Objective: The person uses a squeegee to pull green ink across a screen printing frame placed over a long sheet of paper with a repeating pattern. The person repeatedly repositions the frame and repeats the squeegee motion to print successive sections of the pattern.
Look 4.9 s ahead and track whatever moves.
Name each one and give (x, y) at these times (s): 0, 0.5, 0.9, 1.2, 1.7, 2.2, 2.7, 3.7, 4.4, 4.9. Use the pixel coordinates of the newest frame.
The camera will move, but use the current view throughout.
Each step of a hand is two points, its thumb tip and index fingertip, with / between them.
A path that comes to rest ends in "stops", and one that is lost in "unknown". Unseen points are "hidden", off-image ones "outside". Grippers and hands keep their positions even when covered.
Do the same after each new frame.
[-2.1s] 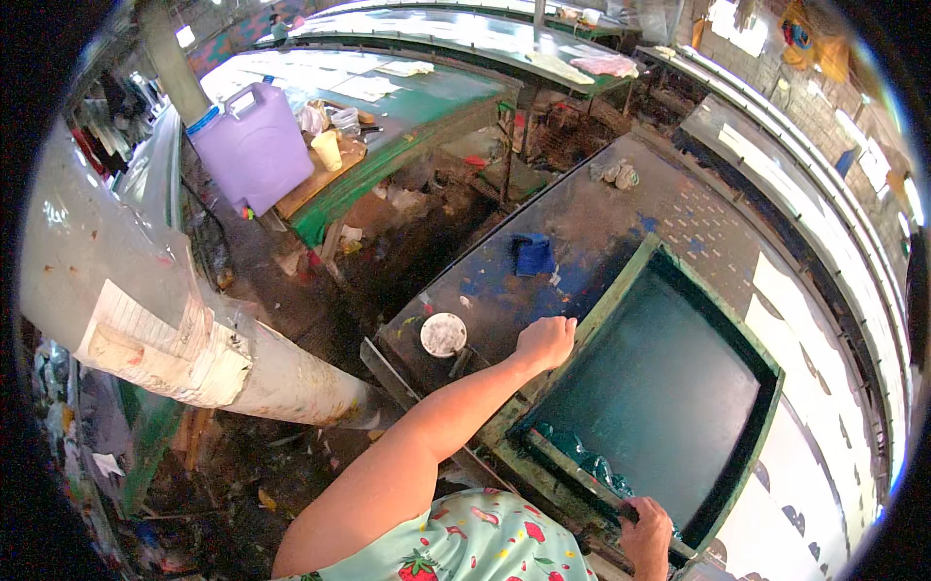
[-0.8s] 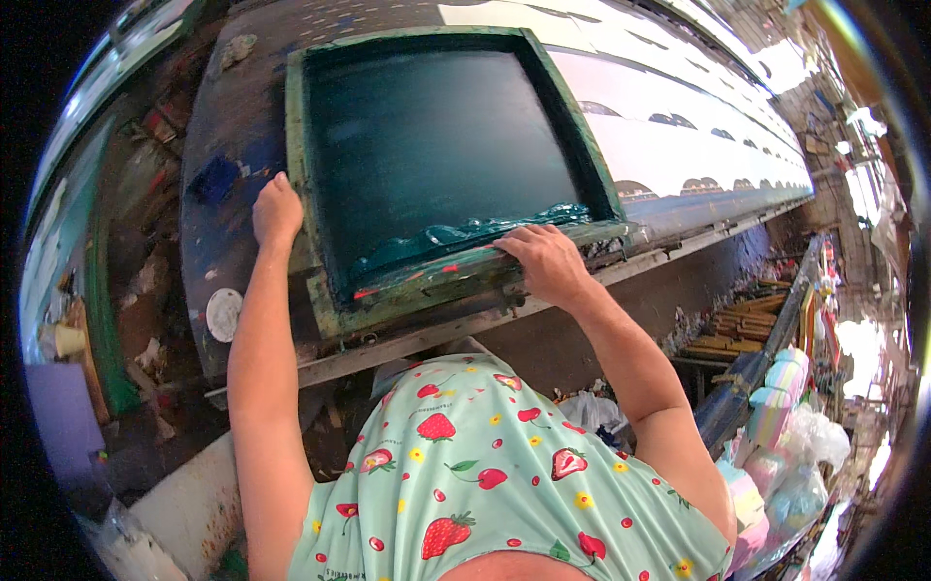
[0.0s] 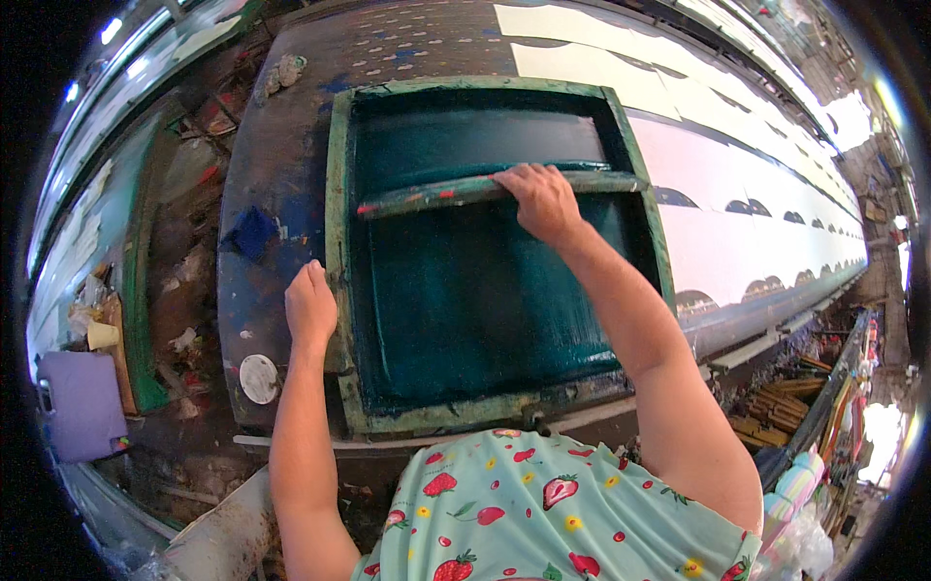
green screen printing frame: (492, 254) (494, 244) (489, 240) (489, 242) (492, 245) (495, 245) (505, 233) (519, 239) (558, 236) (716, 217)
paint-stained squeegee: (502, 187) (488, 117) (487, 90) (481, 100) (495, 119) (519, 277) (528, 365) (530, 376) (556, 368) (716, 318)
left hand: (314, 260)/(321, 271) (310, 267)/(316, 278) (309, 266)/(315, 276) (311, 269)/(317, 279) (309, 265)/(315, 275) (313, 246)/(314, 255) (319, 234)/(315, 236) (287, 264)/(285, 278) (270, 235)/(260, 252) (467, 150)/(453, 163)
right hand: (519, 190)/(500, 178) (498, 118)/(482, 109) (507, 100)/(490, 88) (505, 104)/(488, 94) (512, 123)/(489, 107) (541, 282)/(520, 271) (523, 400)/(523, 366) (679, 276)/(668, 259) (748, 260)/(718, 230) (808, 248)/(792, 227)

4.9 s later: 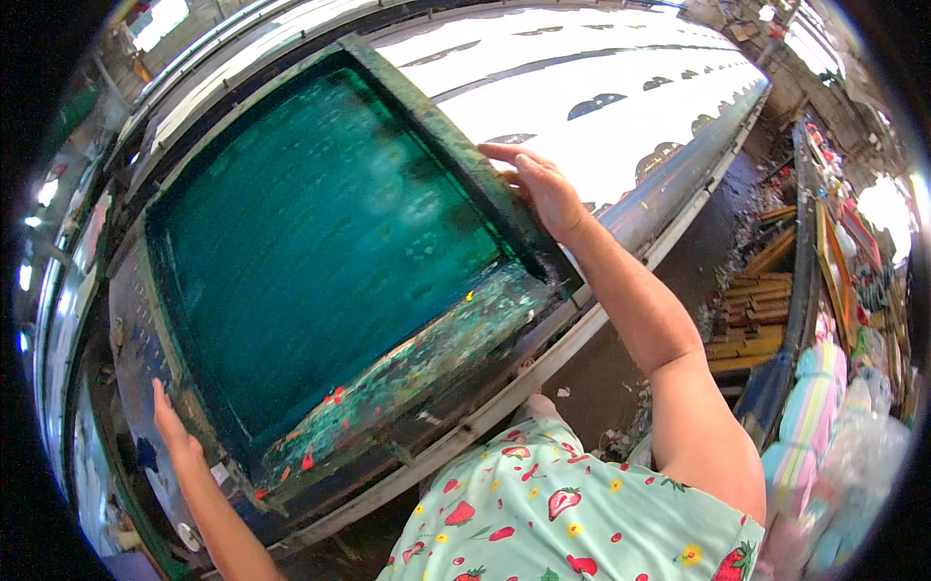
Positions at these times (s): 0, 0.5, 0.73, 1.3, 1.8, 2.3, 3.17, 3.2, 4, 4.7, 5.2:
green screen printing frame: (335, 261) (464, 174) (471, 173) (465, 182) (463, 187) (473, 198) (477, 203) (475, 201) (469, 204) (473, 205) (478, 203)
paint-stained squeegee: (404, 375) (541, 279) (551, 276) (544, 280) (544, 281) (549, 256) (494, 206) (486, 198) (398, 111) (422, 119) (507, 215)
left hand: (156, 379)/(173, 376) (292, 265)/(310, 280) (325, 266)/(348, 300) (341, 268)/(355, 296) (352, 261)/(366, 294) (355, 259)/(363, 287) (366, 274)/(359, 275) (365, 274)/(357, 276) (359, 299)/(347, 302) (355, 291)/(351, 302) (350, 274)/(348, 286)
right hand: (515, 153)/(479, 148) (617, 126)/(595, 124) (628, 128)/(604, 125) (627, 127)/(601, 125) (619, 236)/(599, 218) (576, 241)/(548, 239) (523, 206)/(490, 195) (512, 197)/(481, 186) (415, 103)/(396, 103) (436, 115)/(415, 116) (527, 206)/(507, 204)

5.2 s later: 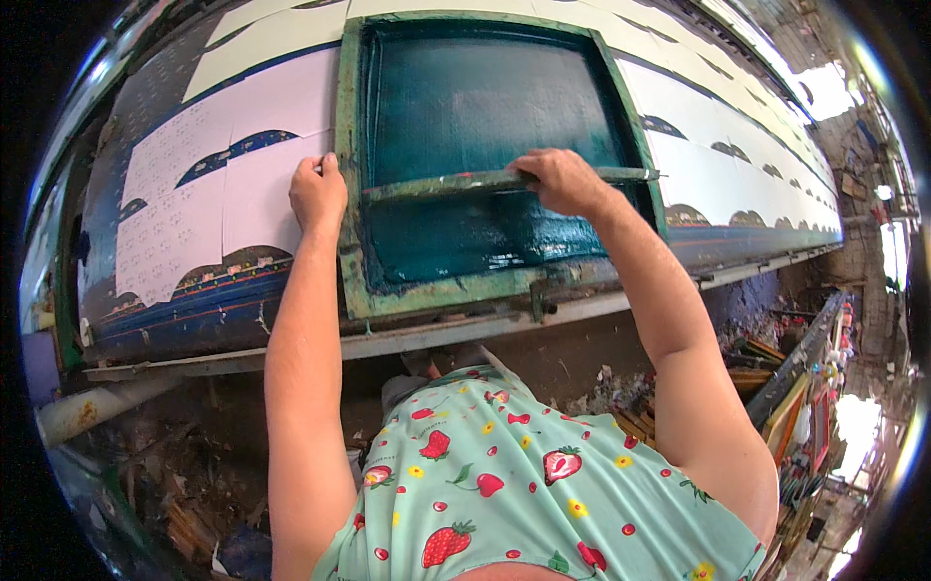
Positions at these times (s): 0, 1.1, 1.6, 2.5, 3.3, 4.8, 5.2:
green screen printing frame: (492, 153) (472, 155) (525, 154) (587, 140) (567, 101) (538, 117) (538, 120)
paint-stained squeegee: (509, 180) (450, 267) (516, 282) (567, 264) (568, 253) (558, 240) (561, 223)
left hand: (330, 154)/(323, 164) (285, 162)/(279, 175) (286, 158)/(285, 193) (283, 128)/(318, 151) (294, 136)/(328, 146) (345, 124)/(357, 148) (368, 111)/(366, 125)
right hand: (534, 184)/(515, 171) (631, 228)/(637, 209) (672, 196)/(658, 179) (733, 178)/(706, 152) (735, 175)/(711, 151) (588, 255)/(569, 234) (602, 232)/(580, 212)

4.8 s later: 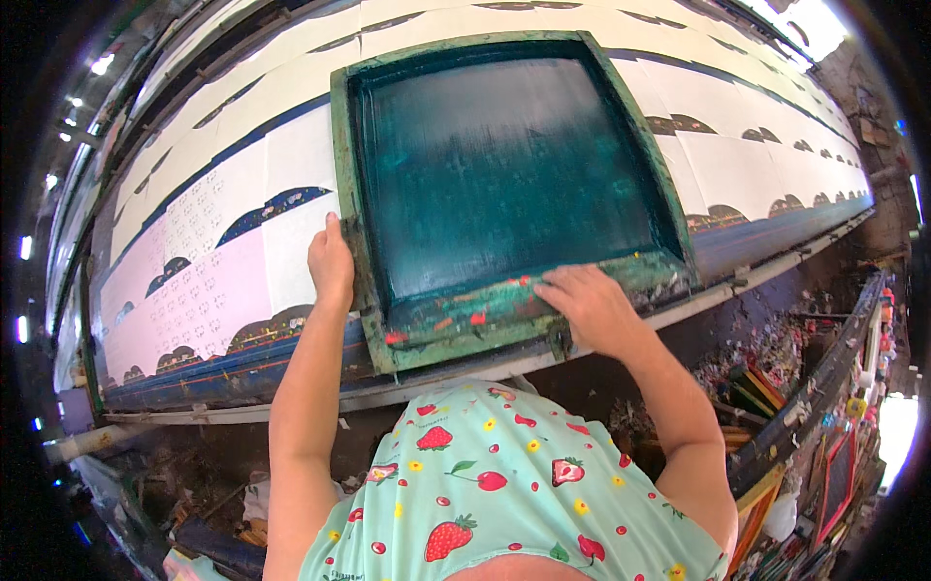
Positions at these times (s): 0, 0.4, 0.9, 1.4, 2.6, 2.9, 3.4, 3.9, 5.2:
green screen printing frame: (502, 186) (500, 189) (497, 194) (500, 183) (501, 189) (503, 194) (510, 183) (490, 183) (617, 157)
paint-stained squeegee: (535, 298) (540, 275) (523, 247) (485, 93) (490, 95) (523, 183) (547, 285) (517, 303) (667, 267)
left hand: (328, 214)/(342, 237) (347, 201)/(348, 214) (344, 203)/(344, 211) (331, 231)/(336, 227) (327, 231)/(333, 233) (334, 220)/(333, 214) (332, 215)/(329, 206) (309, 218)/(308, 239) (325, 183)/(357, 212)
right hand: (566, 306)/(543, 289) (576, 281)/(551, 267) (550, 246)/(525, 234) (502, 102)/(480, 88) (512, 96)/(489, 90) (548, 184)/(520, 175) (560, 301)/(549, 277) (649, 256)/(650, 228) (761, 170)/(728, 147)

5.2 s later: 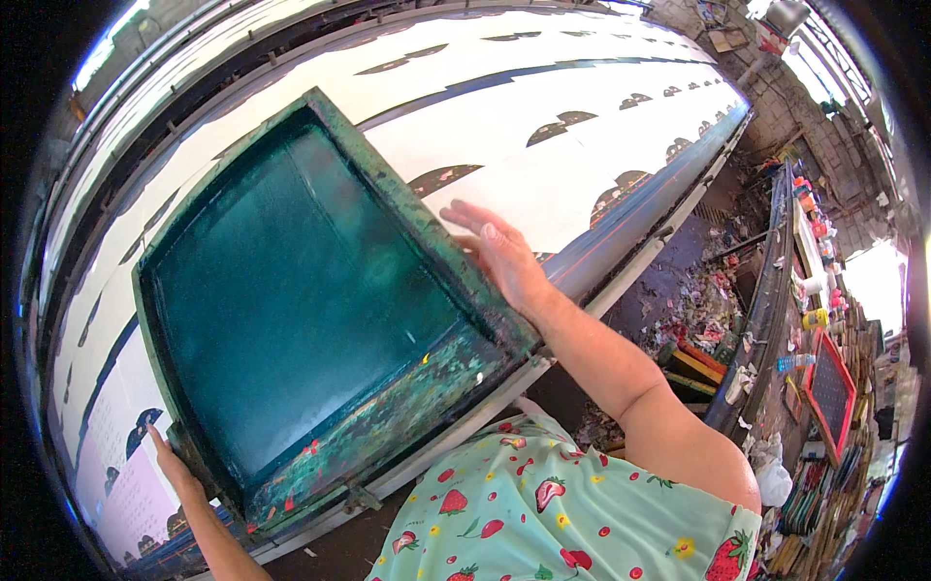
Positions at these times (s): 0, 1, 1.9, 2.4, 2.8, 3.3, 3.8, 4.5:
green screen printing frame: (313, 312) (571, 141) (552, 160) (563, 162) (565, 164) (563, 164) (551, 162) (555, 162)
paint-stained squeegee: (381, 428) (639, 216) (643, 211) (627, 204) (632, 213) (572, 142) (500, 82) (494, 78)
left hand: (150, 423)/(181, 430) (418, 215)/(440, 225) (462, 199)/(473, 208) (466, 192)/(470, 219) (473, 184)/(456, 198) (469, 205)/(457, 204) (471, 214)/(461, 216) (473, 212)/(465, 214)
right hand: (487, 224)/(452, 204) (657, 132)/(640, 128) (664, 189)/(659, 180) (640, 203)/(623, 197) (647, 208)/(629, 201) (579, 143)/(565, 137) (508, 86)/(491, 80) (507, 78)/(487, 74)

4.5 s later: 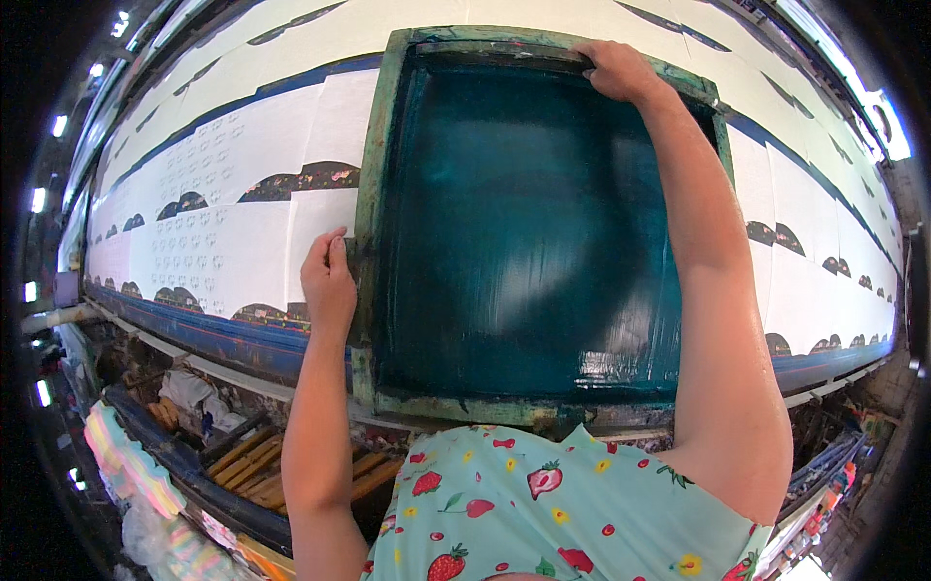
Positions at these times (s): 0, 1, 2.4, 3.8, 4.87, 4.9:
green screen printing frame: (545, 229) (550, 237) (599, 249) (835, 294) (804, 284) (805, 284)
paint-stained squeegee: (570, 60) (547, 372) (569, 396) (814, 380) stops
left hand: (336, 237)/(343, 229) (348, 210)/(347, 199) (321, 211)/(330, 243) (778, 261)/(764, 270) (774, 276)/(763, 276) (773, 274)/(762, 276)
right hand: (597, 69)/(571, 49) (577, 374)/(558, 355) (751, 335)/(743, 307) (857, 331)/(853, 314) (821, 388)/(827, 376) (819, 388)/(825, 376)

